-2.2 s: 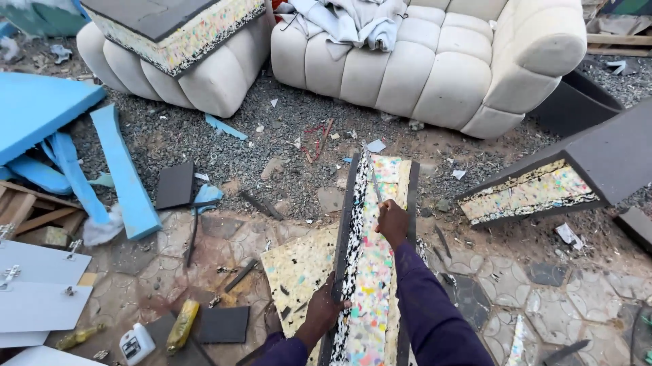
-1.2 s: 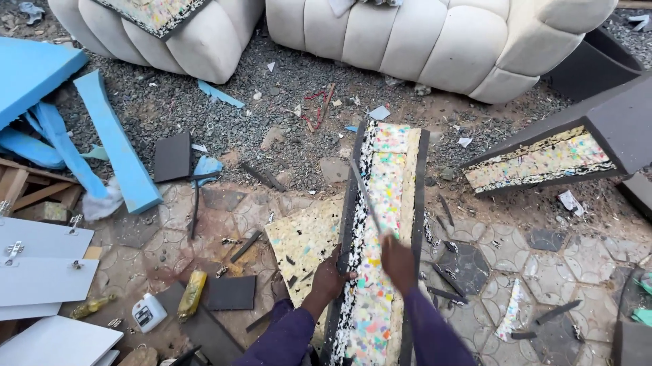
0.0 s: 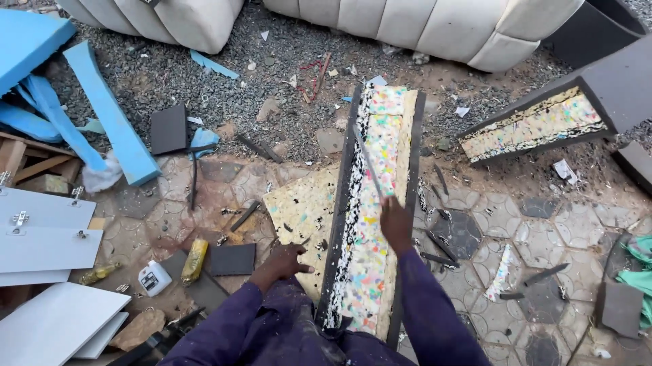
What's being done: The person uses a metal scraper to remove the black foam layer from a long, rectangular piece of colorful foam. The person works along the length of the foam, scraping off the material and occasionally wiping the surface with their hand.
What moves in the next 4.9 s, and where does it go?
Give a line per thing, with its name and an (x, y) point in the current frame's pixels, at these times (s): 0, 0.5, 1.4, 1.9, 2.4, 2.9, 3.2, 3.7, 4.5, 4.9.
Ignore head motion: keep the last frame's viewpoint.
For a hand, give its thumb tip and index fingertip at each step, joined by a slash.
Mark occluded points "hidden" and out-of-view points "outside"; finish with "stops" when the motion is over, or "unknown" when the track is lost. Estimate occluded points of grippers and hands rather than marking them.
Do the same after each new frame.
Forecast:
long metal scraper blade: (370, 168) (363, 285) (359, 286) (351, 159) (359, 295) (362, 163) (360, 314) (363, 176) (372, 202) (366, 269)
left hand: (314, 271)/(304, 252) (310, 229)/(309, 224) (323, 215)/(322, 210) (321, 210)/(321, 211) (322, 217)/(323, 213) (336, 235)/(334, 229) (325, 221)/(324, 216) (325, 222)/(324, 217) (323, 266)/(322, 261) (320, 331)/(316, 324)
right hand: (381, 202)/(383, 203) (374, 316)/(380, 325) (381, 320)/(382, 328) (362, 192)/(364, 199) (378, 325)/(379, 321) (370, 194)/(370, 204) (378, 356)/(385, 348) (369, 216)/(371, 222) (373, 253)/(373, 246) (378, 313)/(381, 302)

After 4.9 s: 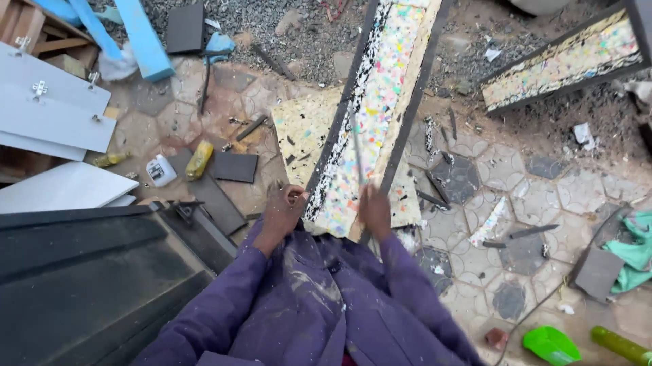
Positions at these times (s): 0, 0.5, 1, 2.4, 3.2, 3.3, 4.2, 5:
long metal scraper blade: (359, 155) (364, 143) (335, 254) (356, 202) (384, 204) (390, 208) (376, 203) (376, 202)
long layered colorful foam block with black sides: (379, 110) (379, 110) (379, 110) (379, 110) (364, 113) (364, 114) (366, 114) (363, 110)
left hand: (306, 192)/(303, 191) (309, 189)/(309, 186) (281, 196)/(283, 198) (304, 203)/(306, 201) (353, 235)/(342, 215) (355, 237)/(343, 214) (345, 238)/(340, 209) (345, 237)/(336, 209)
right hand: (363, 195)/(368, 189) (368, 183)/(369, 187) (352, 280)/(353, 281) (358, 235)/(351, 247) (405, 245)/(401, 251) (406, 248)/(402, 253) (384, 247)/(378, 247) (395, 245)/(387, 249)

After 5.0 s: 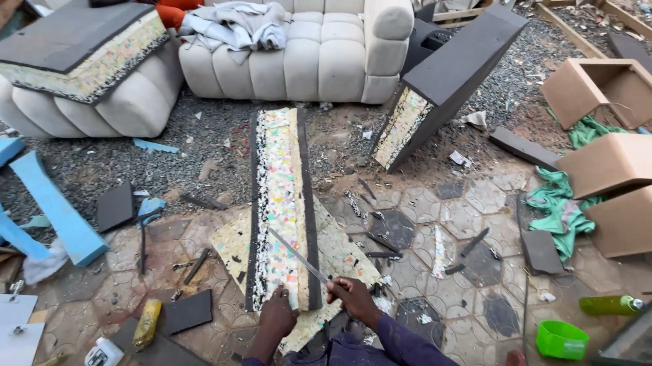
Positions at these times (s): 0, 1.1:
long metal scraper blade: (301, 258) (285, 241)
left hand: (301, 312)/(285, 290) (301, 322)/(288, 307)
right hand: (330, 286)/(328, 294) (304, 288)/(300, 299)

